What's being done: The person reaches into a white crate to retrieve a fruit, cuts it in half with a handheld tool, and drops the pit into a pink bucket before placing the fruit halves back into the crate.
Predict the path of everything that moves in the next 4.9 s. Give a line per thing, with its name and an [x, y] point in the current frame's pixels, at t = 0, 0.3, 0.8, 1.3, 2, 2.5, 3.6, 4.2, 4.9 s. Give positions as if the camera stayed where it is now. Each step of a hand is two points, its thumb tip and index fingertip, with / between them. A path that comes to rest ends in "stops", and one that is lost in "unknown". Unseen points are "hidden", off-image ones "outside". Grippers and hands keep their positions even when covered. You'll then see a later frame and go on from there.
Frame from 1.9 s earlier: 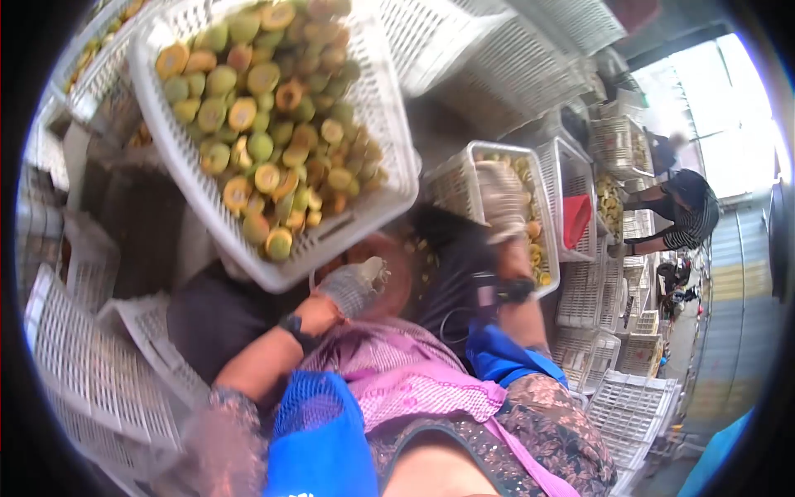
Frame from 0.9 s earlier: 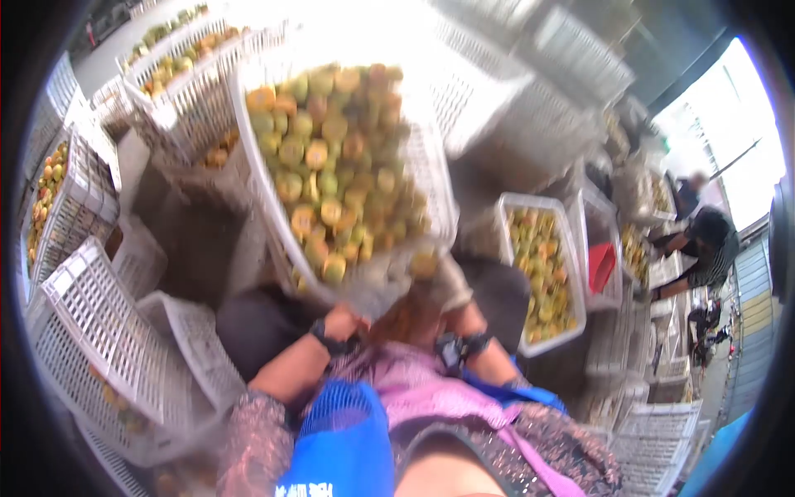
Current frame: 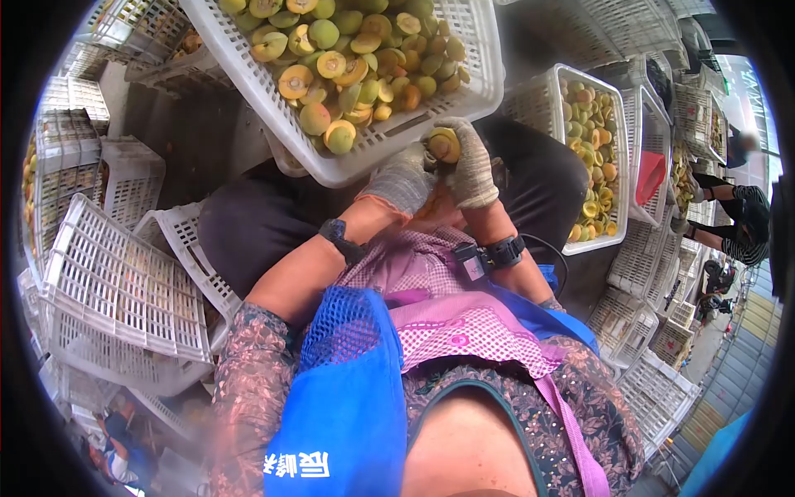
small metal pitting knife: hidden hidden [425, 173] [467, 181] [490, 206] [505, 226] hidden hidden hidden
green-yellow peach half: [443, 145] [443, 142] [445, 149] [471, 145] [497, 161] [493, 164] [479, 158] stops
left hand: [430, 176]/[427, 167] [432, 167]/[437, 161] [443, 196]/[434, 199] [486, 201]/[467, 182] [501, 225]/[502, 210] [502, 249]/[506, 234] [478, 266]/[481, 250] [512, 249]/[515, 234] [495, 263]/[497, 248]
right hand: [435, 147]/[438, 123] [446, 131]/[437, 124] [463, 127]/[445, 128] [488, 129]/[472, 128] [517, 141]/[496, 138] [512, 142]/[492, 141] [501, 140]/[475, 134] [497, 141]/[476, 135] [496, 150]/[480, 138]

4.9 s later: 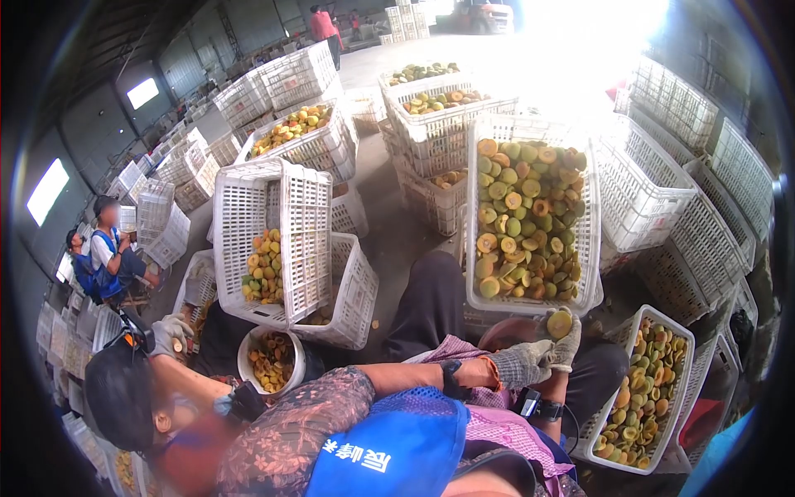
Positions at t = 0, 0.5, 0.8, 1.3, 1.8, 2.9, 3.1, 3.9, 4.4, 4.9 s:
small metal pitting knife: hidden hidden hidden hidden [536, 292] [531, 323] hidden hidden hidden [517, 344]
green-yellow peach half: [559, 324] [561, 325] [562, 327] [561, 323] [544, 287] [543, 312] [541, 303] [534, 296] [553, 309] [570, 321]
left hand: [535, 364]/[541, 358] [542, 364]/[548, 357] [549, 363]/[555, 357] [534, 352]/[539, 345] [540, 305]/[545, 308] [533, 327]/[531, 322] [534, 331]/[536, 325] [531, 337]/[532, 336] [525, 350]/[524, 353] [517, 344]/[520, 343]
right hand: [567, 319]/[561, 309] [569, 319]/[562, 310] [574, 319]/[564, 310] [580, 317]/[566, 309] [548, 287]/[548, 279] [547, 301]/[544, 302] [549, 293]/[548, 293] [536, 280]/[531, 288] [530, 292]/[529, 299] [588, 308]/[581, 310]

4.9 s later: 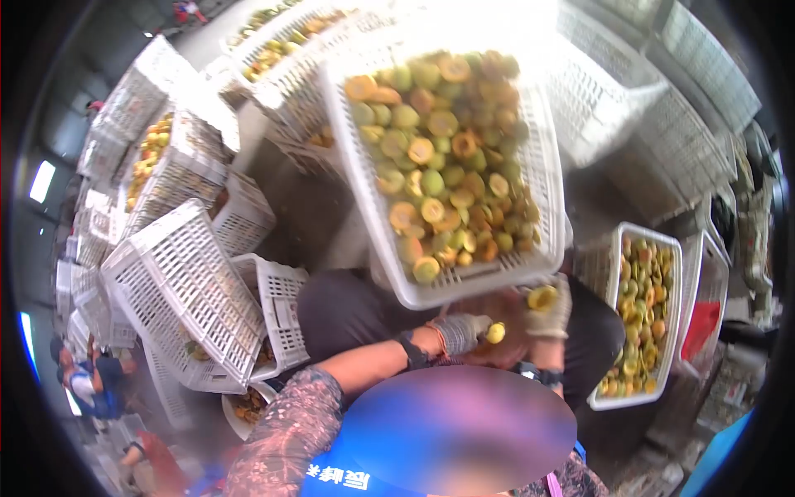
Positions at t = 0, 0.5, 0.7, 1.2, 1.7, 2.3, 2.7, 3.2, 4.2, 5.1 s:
small metal pitting knife: [482, 333] hidden hidden hidden [486, 293] [486, 297] hidden hidden [478, 321] [477, 306]
orange-fleshed peach half: hidden hidden hidden hidden [509, 277] [498, 285] [490, 290] [487, 289] [610, 294] hidden
left hand: [482, 334]/[485, 329] [470, 332]/[471, 327] [460, 315]/[462, 308] [471, 299]/[469, 289] [478, 304]/[479, 294] [482, 307]/[479, 299] [497, 317]/[501, 311] [495, 333]/[494, 333] [477, 329]/[480, 319] [464, 315]/[467, 311]
right hand: [561, 275]/[554, 283] [569, 253]/[574, 245] [476, 250]/[487, 240] [482, 248]/[487, 241] [511, 268]/[506, 259] [489, 283]/[488, 275] [493, 275]/[485, 276] [475, 285]/[476, 283] [606, 283]/[611, 278] [499, 289]/[502, 272]

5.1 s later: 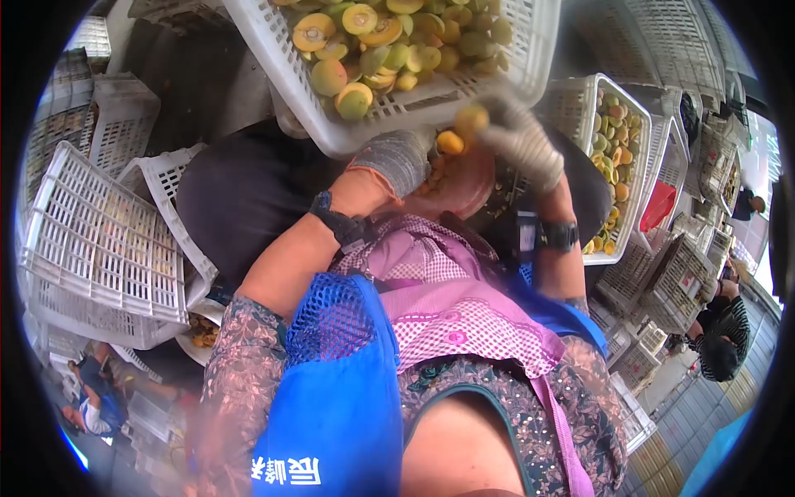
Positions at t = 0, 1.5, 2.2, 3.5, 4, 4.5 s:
small metal pitting knife: [434, 147] hidden [464, 179] [452, 147] [454, 158] [456, 170]
yellow-orange peach half: [471, 122] [466, 145] [530, 156] hidden hidden hidden
left hand: [418, 161]/[419, 154] [463, 194]/[460, 187] [454, 198]/[446, 185] [450, 163]/[445, 148] [443, 187]/[451, 180] [438, 179]/[443, 165]
right hand: [473, 127]/[473, 103] [455, 135]/[452, 131] [554, 134]/[535, 140] [479, 106]/[449, 105] [469, 110]/[455, 125] [615, 145]/[619, 135]

